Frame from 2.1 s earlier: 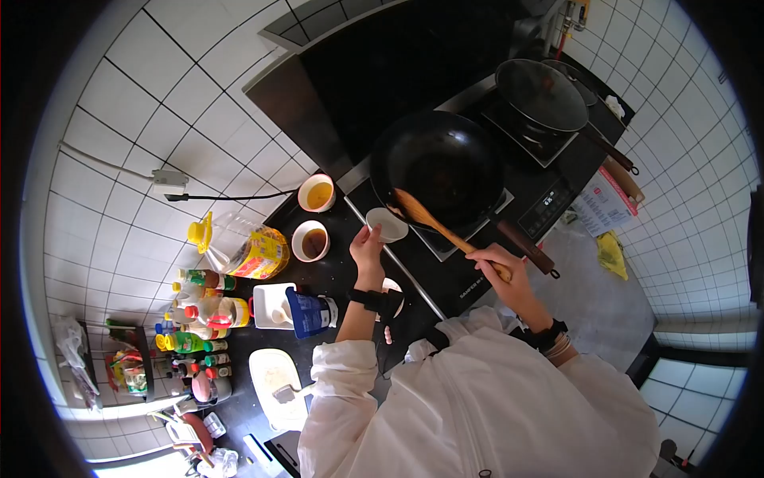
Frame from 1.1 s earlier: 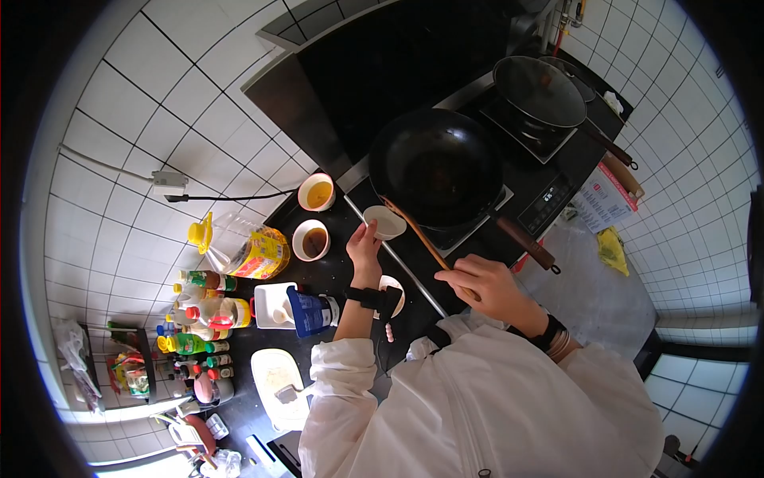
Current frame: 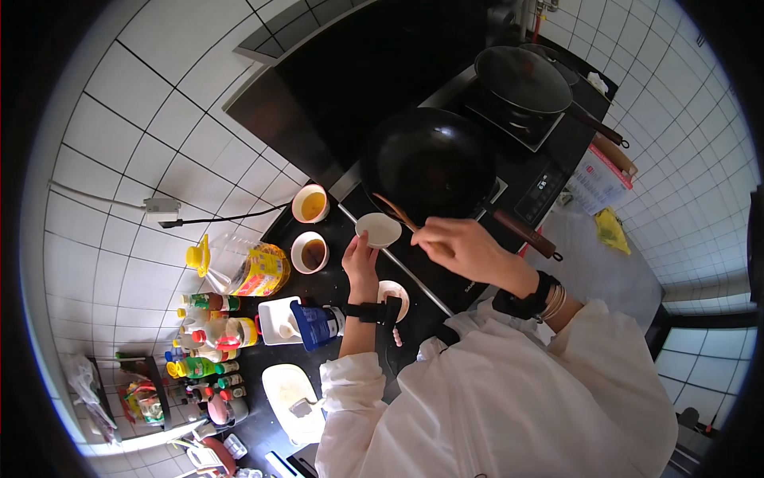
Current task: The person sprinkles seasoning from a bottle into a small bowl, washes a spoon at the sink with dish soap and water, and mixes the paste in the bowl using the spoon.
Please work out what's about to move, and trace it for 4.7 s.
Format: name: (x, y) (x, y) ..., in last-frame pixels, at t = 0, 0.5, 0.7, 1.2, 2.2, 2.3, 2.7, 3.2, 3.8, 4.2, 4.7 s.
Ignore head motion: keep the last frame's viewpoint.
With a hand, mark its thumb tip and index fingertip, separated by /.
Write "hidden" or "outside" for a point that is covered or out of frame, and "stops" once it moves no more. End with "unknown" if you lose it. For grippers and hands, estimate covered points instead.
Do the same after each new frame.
wooden spatula: (403, 219) (470, 192) (461, 198) (454, 227) (408, 224) (407, 223) (404, 225) (419, 209) (432, 207) stops
small brown meat patty: hidden (416, 200) (416, 200) hidden hidden hidden hidden hidden (383, 213) (381, 213) (377, 224)
left hand: (362, 233)/(366, 230) (364, 246)/(365, 244) (364, 248)/(366, 246) (371, 245)/(372, 244) (373, 238)/(375, 238) (371, 239)/(373, 239) (369, 239)/(368, 243) (370, 241)/(368, 247) (367, 239)/(367, 243) stops
right hand: (427, 249)/(423, 241) (510, 178)/(507, 189) (497, 190)/(501, 204) (475, 240)/(486, 228) (413, 234)/(420, 223) (407, 232)/(417, 222) (402, 237)/(412, 228) (427, 200)/(442, 202) (455, 198)/(469, 205) (454, 203)/(469, 208) (460, 209)/(473, 214)

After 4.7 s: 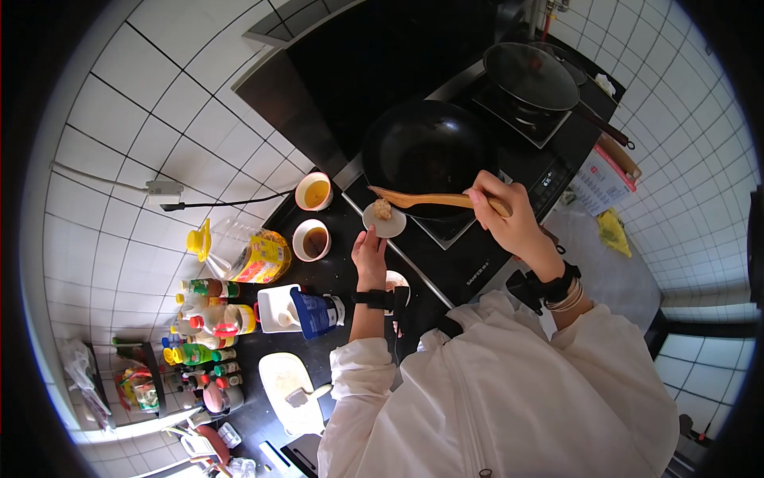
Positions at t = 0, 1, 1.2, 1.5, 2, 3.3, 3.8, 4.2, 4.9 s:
small white bowl: (384, 220) (381, 220) (382, 217) (379, 215) (366, 252) hidden (315, 433) (280, 450) (269, 423)
wooden spatula: (437, 200) (464, 193) (467, 195) (468, 194) (497, 181) (491, 171) stops
small brown meat patty: (382, 210) (387, 207) (388, 206) (383, 213) (363, 255) hidden (315, 432) (288, 450) (273, 422)
left hand: (370, 227)/(369, 229) (367, 231)/(368, 230) (370, 230)/(370, 228) (370, 229)/(370, 222) (337, 270)/(340, 265) outside/(367, 445) (299, 451)/(293, 446) (278, 464)/(278, 463) (270, 435)/(271, 432)
right hand: (468, 196)/(480, 202) (513, 181)/(515, 199) (519, 181)/(519, 201) (530, 182)/(526, 202) (564, 164)/(553, 176) (554, 165)/(544, 169) (559, 194)/(563, 176) (348, 350)/(336, 338) (275, 437)/(272, 439)

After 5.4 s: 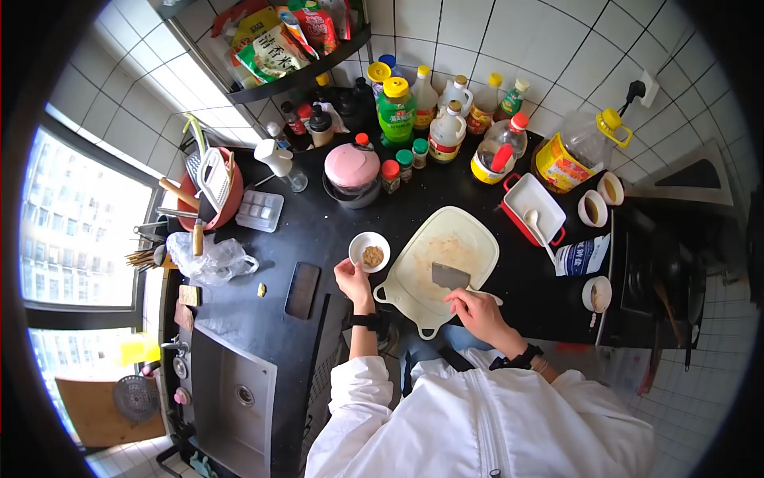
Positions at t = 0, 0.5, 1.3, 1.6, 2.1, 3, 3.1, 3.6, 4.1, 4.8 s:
green-capped seasoning bottle: (420, 153) (420, 153) (420, 153) (420, 153) (429, 156) (464, 249) (463, 262) (450, 280) (425, 297) (412, 296)
left hand: (357, 262)/(350, 260) (352, 280)/(348, 277) (422, 166)/(417, 146) (417, 165)/(411, 148) (436, 156)/(436, 141) (474, 241)/(462, 225) (478, 258)/(463, 239) (456, 288)/(445, 261) (415, 329)/(398, 303) (380, 331)/(363, 296)
right hand: (457, 302)/(451, 300) (477, 257)/(470, 256) (505, 264)/(502, 262) (503, 267)/(501, 265) (500, 271)/(498, 268) (487, 272)/(500, 239) (475, 282)/(483, 255) (461, 316)/(460, 289) (430, 330)/(425, 303) (419, 337)/(417, 300)

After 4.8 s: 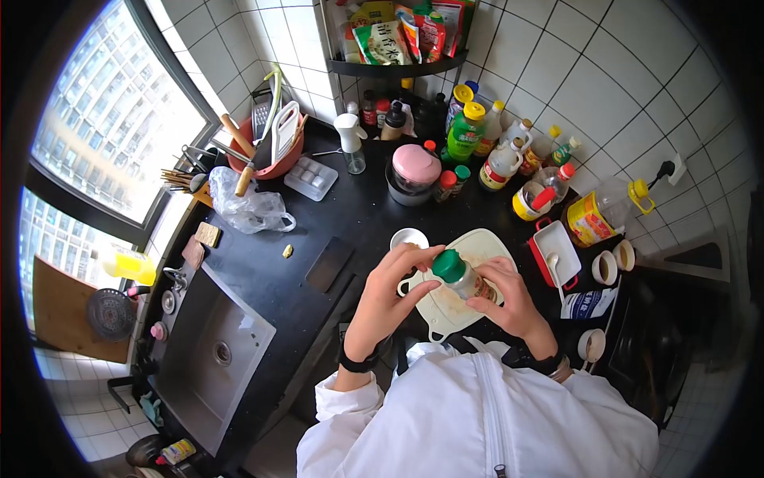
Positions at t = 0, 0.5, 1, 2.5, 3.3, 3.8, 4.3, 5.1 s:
green-capped seasoning bottle: (462, 276) (452, 290) (439, 297) (438, 244) (438, 243) (434, 243) (430, 244) (427, 245)
left hand: (442, 287)/(441, 249) (444, 264)/(448, 256) (431, 239)/(429, 267) (338, 316)/(346, 313) (344, 316)/(352, 313) stops
right hand: (467, 307)/(472, 275) (464, 302)/(442, 296) (451, 313)/(431, 294) (446, 251)/(442, 236) (444, 253)/(443, 239) (441, 253)/(440, 237) (437, 254)/(435, 239) (432, 254)/(433, 239)

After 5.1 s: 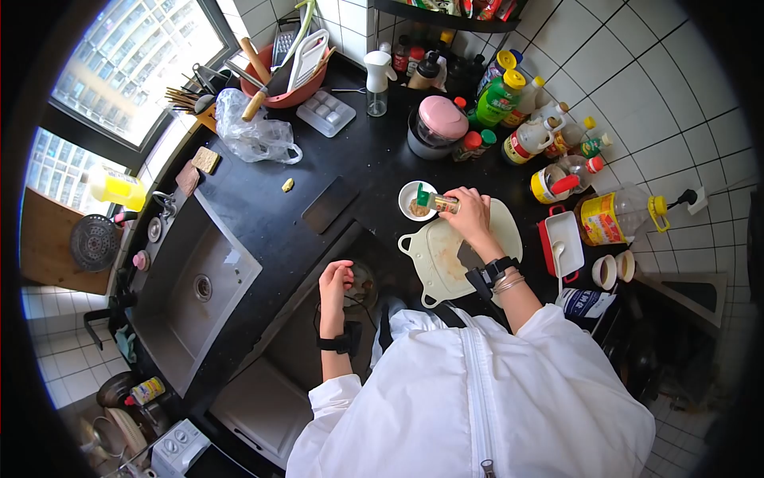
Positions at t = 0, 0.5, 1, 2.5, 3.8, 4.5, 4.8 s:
small white bowl: (418, 201) (418, 201) (418, 201) (418, 201) (418, 201) (425, 210) (420, 246)
small brown meat patty: (419, 208) (419, 208) (419, 208) (419, 208) (419, 208) (426, 216) (422, 251)
green-capped seasoning bottle: (441, 203) (446, 207) (451, 206) (454, 206) (473, 182) stops
white-handled kitchen knife: (473, 263) (473, 263) (473, 263) (473, 263) (473, 263) (489, 270) (487, 277)
left hand: (343, 265)/(351, 264) (344, 265)/(352, 263) (342, 266)/(351, 265) (345, 265)/(354, 265) (389, 227)/(391, 227) (407, 214)/(404, 211) (402, 251)/(399, 249)
right hand: (444, 213)/(449, 197) (452, 218)/(457, 202) (455, 218)/(459, 203) (457, 218)/(462, 204) (471, 210)/(483, 195) (504, 276)/(509, 263) (503, 295)/(510, 284)

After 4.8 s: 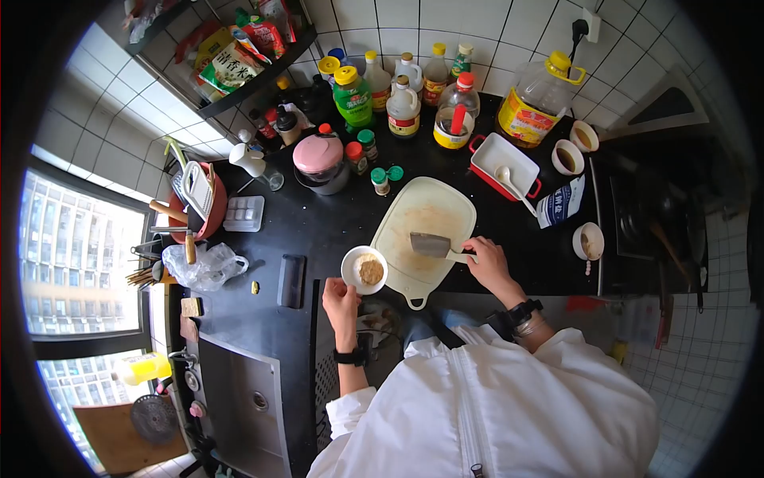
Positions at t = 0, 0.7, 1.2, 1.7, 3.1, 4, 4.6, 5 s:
small white bowl: (364, 270) (375, 358) (339, 392) (350, 400) (409, 366) (388, 378) (352, 263) (353, 251)
small brown meat patty: (370, 272) (382, 358) (344, 390) (356, 399) (413, 367) (392, 378) (356, 266) (357, 254)
left hand: (351, 285)/(348, 285) (367, 376)/(366, 376) (330, 406)/(327, 407) (339, 411)/(336, 412) (397, 375)/(395, 375) (378, 390)/(375, 389) (344, 279)/(341, 282) (347, 265)/(345, 267)
right hand: (468, 258)/(466, 244) (481, 264)/(486, 254) (389, 360)/(383, 357) (448, 360)/(444, 355) (519, 387)/(520, 390) (599, 283)/(583, 283) (585, 265)/(581, 265) (594, 263)/(584, 269)

